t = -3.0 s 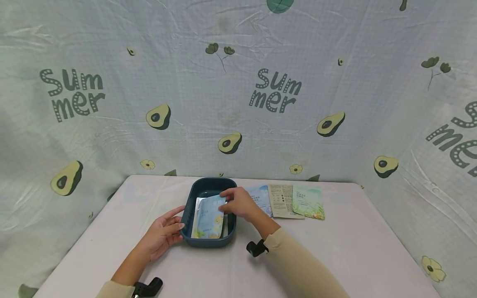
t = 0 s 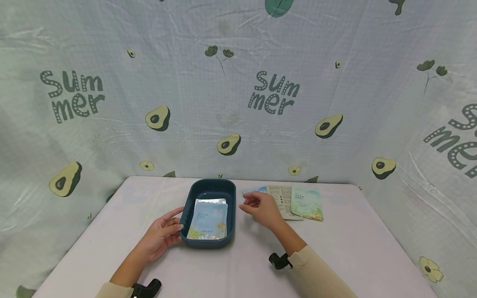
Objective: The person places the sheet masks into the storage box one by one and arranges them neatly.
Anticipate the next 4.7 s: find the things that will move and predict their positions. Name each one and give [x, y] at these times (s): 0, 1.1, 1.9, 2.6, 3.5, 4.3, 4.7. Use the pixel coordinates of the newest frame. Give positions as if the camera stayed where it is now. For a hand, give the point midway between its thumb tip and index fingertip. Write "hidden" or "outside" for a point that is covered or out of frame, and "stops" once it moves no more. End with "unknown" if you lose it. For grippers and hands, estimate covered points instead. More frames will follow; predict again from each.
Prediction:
right hand: [238, 202] [268, 203] [293, 198] [307, 191] [310, 191] [310, 194] [310, 195]

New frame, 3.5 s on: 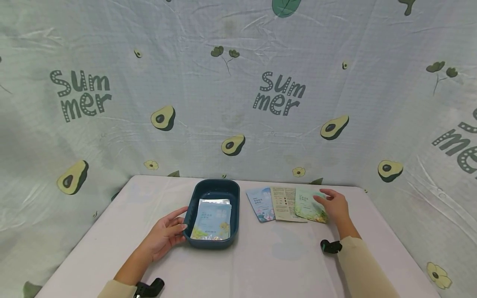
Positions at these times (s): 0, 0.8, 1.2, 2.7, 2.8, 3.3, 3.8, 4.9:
right hand: [314, 193] [315, 196] [314, 197] [314, 197] [314, 197] [314, 199] [315, 199] [313, 203]

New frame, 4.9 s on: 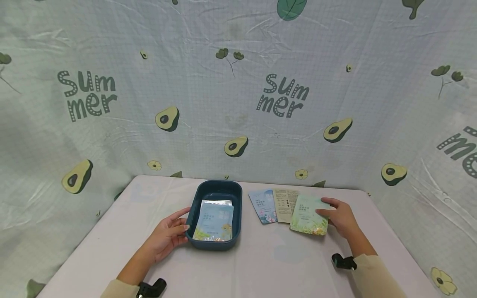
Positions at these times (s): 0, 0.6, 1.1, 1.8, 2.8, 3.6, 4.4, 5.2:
green sheet mask packet: [311, 214] [309, 219] [305, 222] [296, 224] [278, 222] [264, 219] [248, 214] [235, 212]
right hand: [315, 205] [314, 208] [310, 211] [300, 212] [283, 211] [269, 207] [254, 201] [241, 198]

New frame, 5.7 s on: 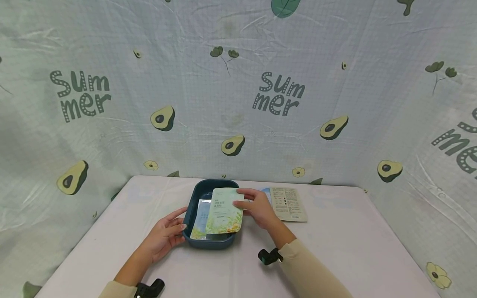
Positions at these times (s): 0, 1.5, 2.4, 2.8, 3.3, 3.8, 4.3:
green sheet mask packet: [226, 210] [215, 215] [212, 220] stops
right hand: [231, 196] [218, 203] [232, 201] [241, 204] [249, 207] [259, 209] [270, 206]

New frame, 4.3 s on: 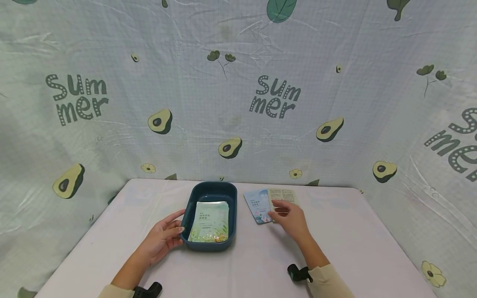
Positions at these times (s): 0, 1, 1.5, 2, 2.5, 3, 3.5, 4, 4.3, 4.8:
right hand: [267, 207] [279, 197] [282, 194] [284, 192] [285, 194] stops

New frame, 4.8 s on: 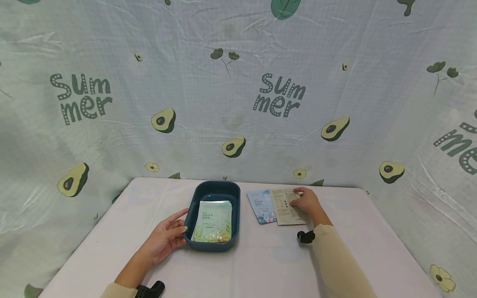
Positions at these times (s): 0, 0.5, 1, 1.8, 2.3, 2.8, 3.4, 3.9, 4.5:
beige sheet mask packet with printed text: [288, 207] [291, 210] [291, 211] [291, 214] [291, 218] [290, 221] [285, 224] [276, 224] [266, 222]
right hand: [290, 197] [291, 201] [292, 203] [294, 204] [293, 207] [294, 209] [289, 211] [282, 211] [272, 207]

